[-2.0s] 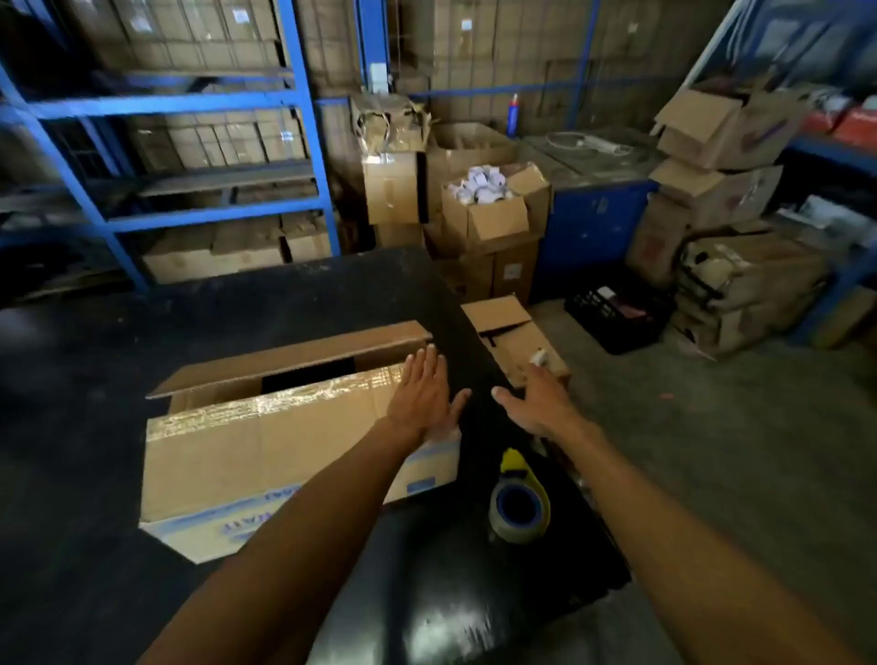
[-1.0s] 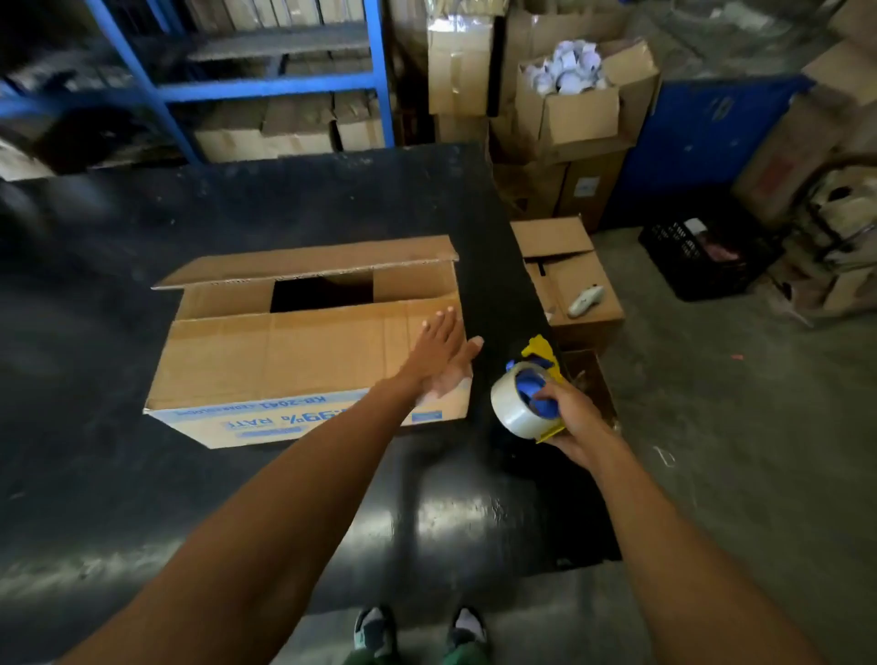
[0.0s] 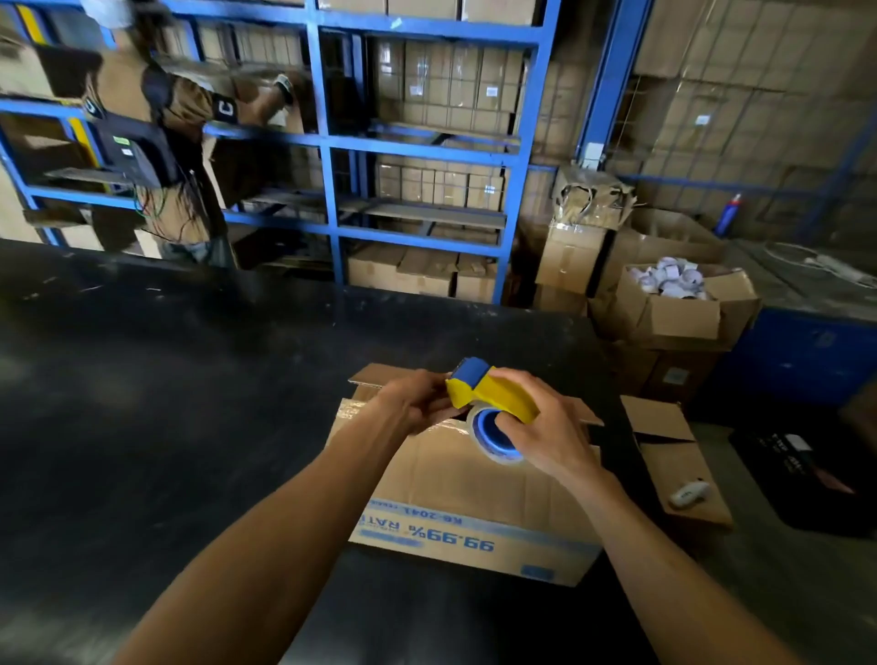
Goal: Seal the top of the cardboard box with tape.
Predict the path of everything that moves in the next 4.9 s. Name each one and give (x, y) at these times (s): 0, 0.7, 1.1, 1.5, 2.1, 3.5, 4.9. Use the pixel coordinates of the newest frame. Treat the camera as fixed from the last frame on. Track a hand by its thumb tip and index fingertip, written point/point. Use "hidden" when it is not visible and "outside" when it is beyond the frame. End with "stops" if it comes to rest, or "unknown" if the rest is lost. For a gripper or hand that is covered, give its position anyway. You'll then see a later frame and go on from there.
cardboard box with blue print: (466, 487) (466, 487) (466, 487) (466, 487) (450, 453) (461, 462) (477, 462)
yellow and blue tape dispenser: (493, 409) (445, 378) (424, 401) (414, 402) (411, 403) (482, 418) (615, 437)
left hand: (450, 382)/(459, 388) (346, 348)/(353, 349) (339, 388)/(346, 389) (335, 408)/(341, 408) (352, 405)/(347, 382) (454, 452)/(438, 413) (535, 478)/(505, 425)
right hand: (497, 419)/(495, 372) (446, 390)/(445, 353) (428, 417)/(422, 387) (418, 416)/(412, 387) (415, 415)/(403, 390) (474, 428)/(455, 409) (594, 449)/(566, 429)

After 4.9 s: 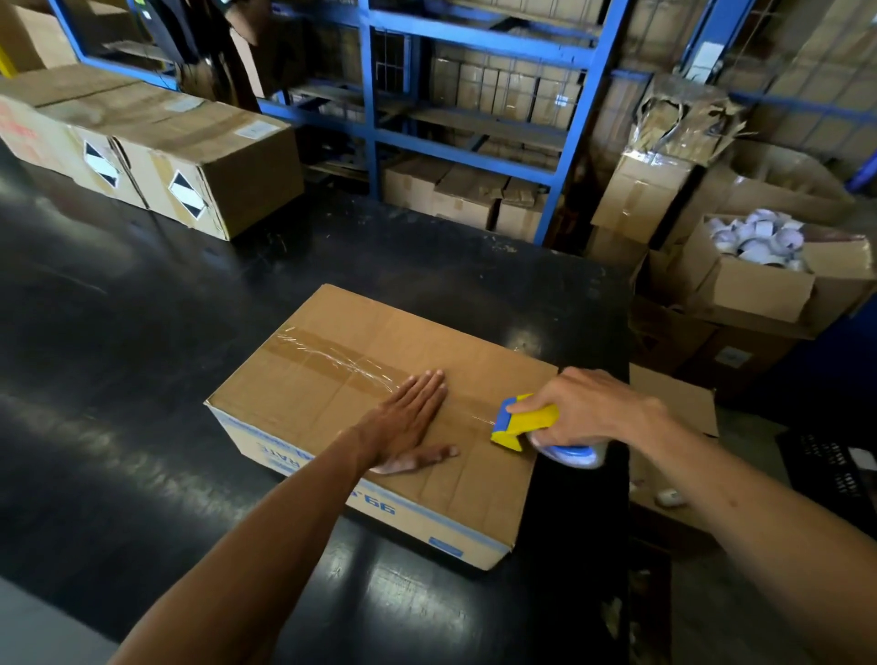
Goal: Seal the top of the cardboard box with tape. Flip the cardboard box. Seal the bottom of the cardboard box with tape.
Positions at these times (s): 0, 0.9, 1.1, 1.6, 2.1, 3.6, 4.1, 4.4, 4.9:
cardboard box with blue print: (386, 418) (385, 410) (388, 411) (382, 411) (441, 448) (369, 510) stops
yellow and blue tape dispenser: (544, 428) (624, 464) (585, 460) (604, 469) (540, 452) (380, 586) (343, 630) (381, 648) (380, 631)
left hand: (456, 449)/(445, 381) (517, 491)/(498, 403) (518, 492)/(498, 403) (546, 443)/(505, 386) (471, 563)/(516, 478) (327, 479)/(356, 507) (280, 505)/(279, 520) (264, 541)/(258, 546) (265, 543)/(261, 548)
right hand: (528, 433)/(505, 401) (608, 473)/(583, 435) (571, 476)/(549, 440) (591, 484)/(574, 447) (528, 435)/(546, 396) (370, 605)/(392, 524) (327, 662)/(339, 563) outside/(369, 590) (364, 655)/(356, 575)

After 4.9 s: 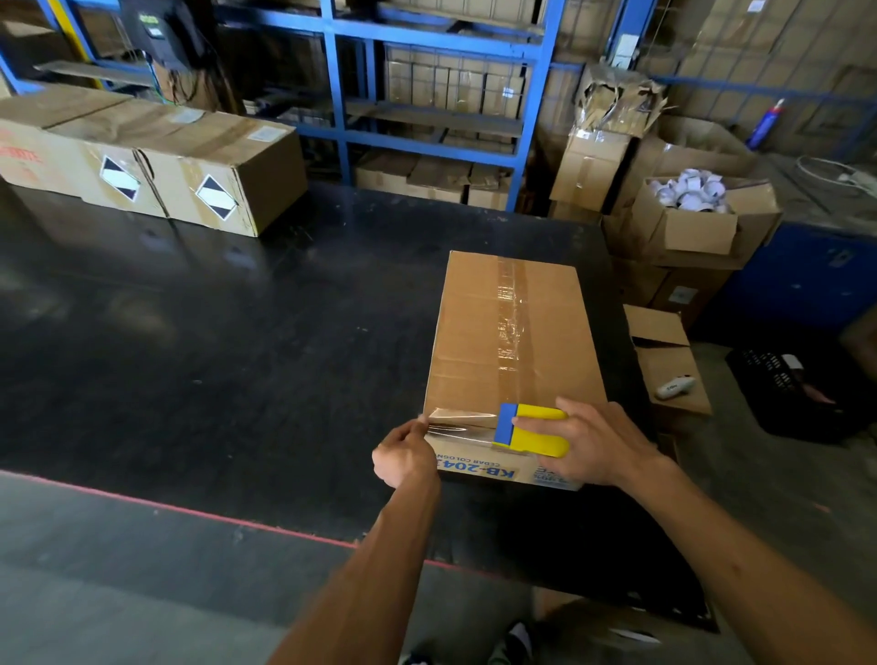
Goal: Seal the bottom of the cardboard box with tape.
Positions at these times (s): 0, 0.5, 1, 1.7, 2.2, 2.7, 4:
cardboard box with blue print: (514, 363) (514, 363) (514, 357) (521, 356) (524, 350) (528, 354) (543, 359)
yellow and blue tape dispenser: (540, 433) (536, 430) (533, 431) (597, 440) (597, 441) (652, 450) (653, 448)
left hand: (424, 419)/(424, 421) (416, 404)/(402, 382) (475, 435)/(486, 398) (502, 439)/(521, 397) (532, 439)/(550, 402) (531, 442)/(543, 400) (582, 442)/(585, 405)
right hand: (533, 449)/(511, 409) (530, 447)/(510, 407) (529, 454)/(511, 413) (599, 471)/(581, 435) (607, 484)/(587, 439) (657, 484)/(631, 437) (670, 499)/(644, 451)

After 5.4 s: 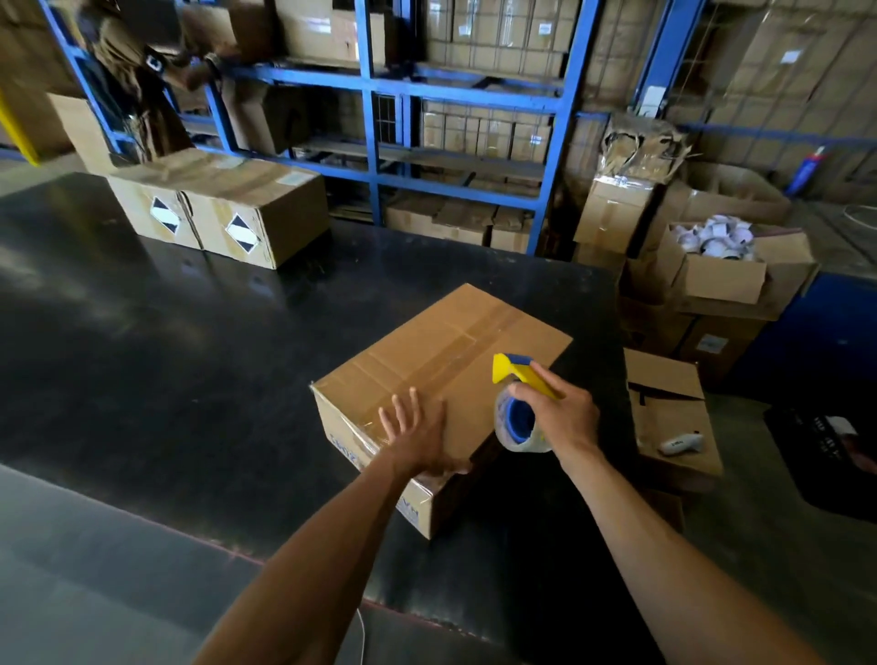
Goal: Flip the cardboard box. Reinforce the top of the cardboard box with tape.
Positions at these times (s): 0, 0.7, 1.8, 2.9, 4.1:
cardboard box with blue print: (436, 395) (456, 417) (403, 430) (477, 411) (474, 414)
yellow and blue tape dispenser: (521, 403) (487, 394) (552, 417) (532, 437) (500, 465)
left hand: (470, 471)/(439, 396) (440, 475)/(435, 394) (557, 510)/(499, 428) (490, 434)/(488, 424) (401, 436)/(399, 431)
right hand: (513, 383)/(531, 364) (476, 371)/(497, 355) (547, 393)/(567, 380) (519, 425)/(534, 392) (499, 498)/(481, 452)

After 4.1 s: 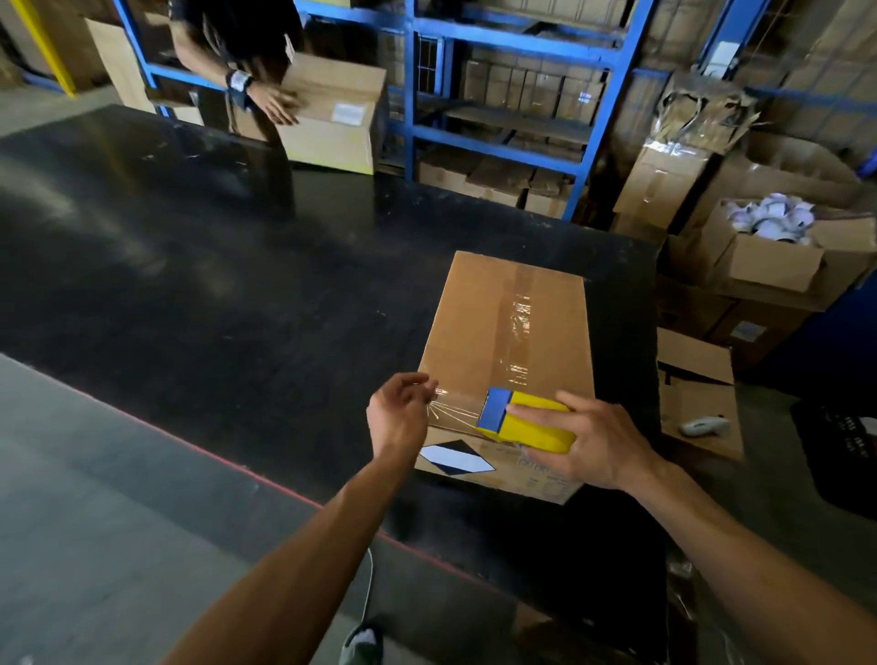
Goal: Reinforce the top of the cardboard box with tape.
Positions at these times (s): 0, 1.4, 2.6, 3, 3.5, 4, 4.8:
yellow and blue tape dispenser: (529, 422) (488, 431) (563, 453) (602, 464) (607, 466) (636, 472) (632, 497)
left hand: (429, 386)/(429, 382) (438, 434)/(449, 402) (506, 447)/(516, 408) (507, 448)/(517, 407) (546, 461)/(557, 419) (545, 458)/(555, 419) (575, 470)/(575, 428)
right hand: (525, 453)/(510, 408) (486, 463)/(471, 426) (559, 475)/(535, 429) (613, 505)/(582, 448) (620, 515)/(592, 462) (642, 509)/(615, 453) (620, 532)/(612, 485)

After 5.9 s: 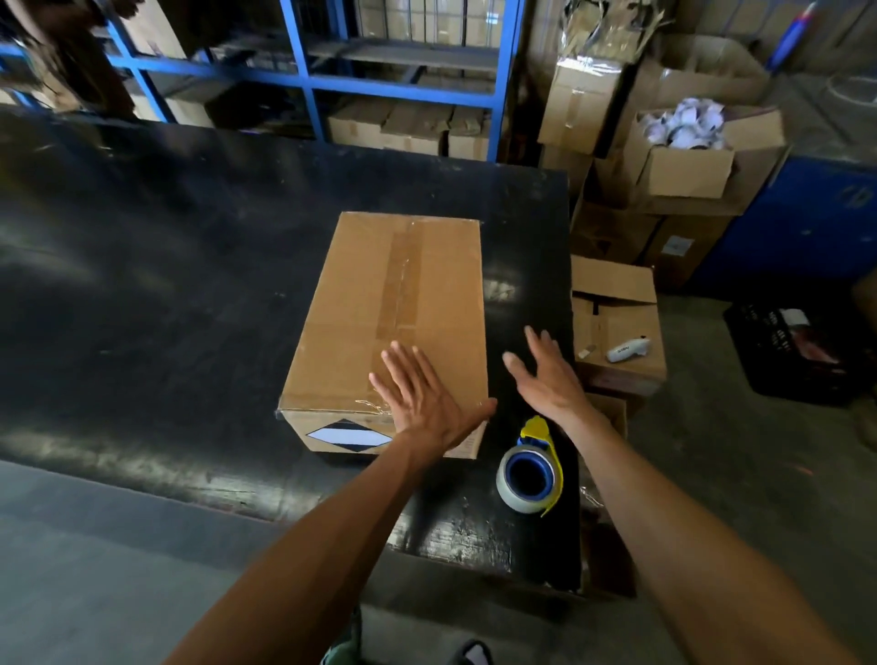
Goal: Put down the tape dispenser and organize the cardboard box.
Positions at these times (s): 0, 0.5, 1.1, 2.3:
cardboard box with blue print: (393, 329) (342, 317) (337, 316) (369, 290)
left hand: (495, 397)/(409, 346) (359, 427)/(327, 339) (277, 396)/(280, 311) (296, 340)/(305, 270)
right hand: (507, 354)/(530, 327) (364, 358)/(386, 331) (315, 346)/(356, 315) (382, 316)/(423, 296)

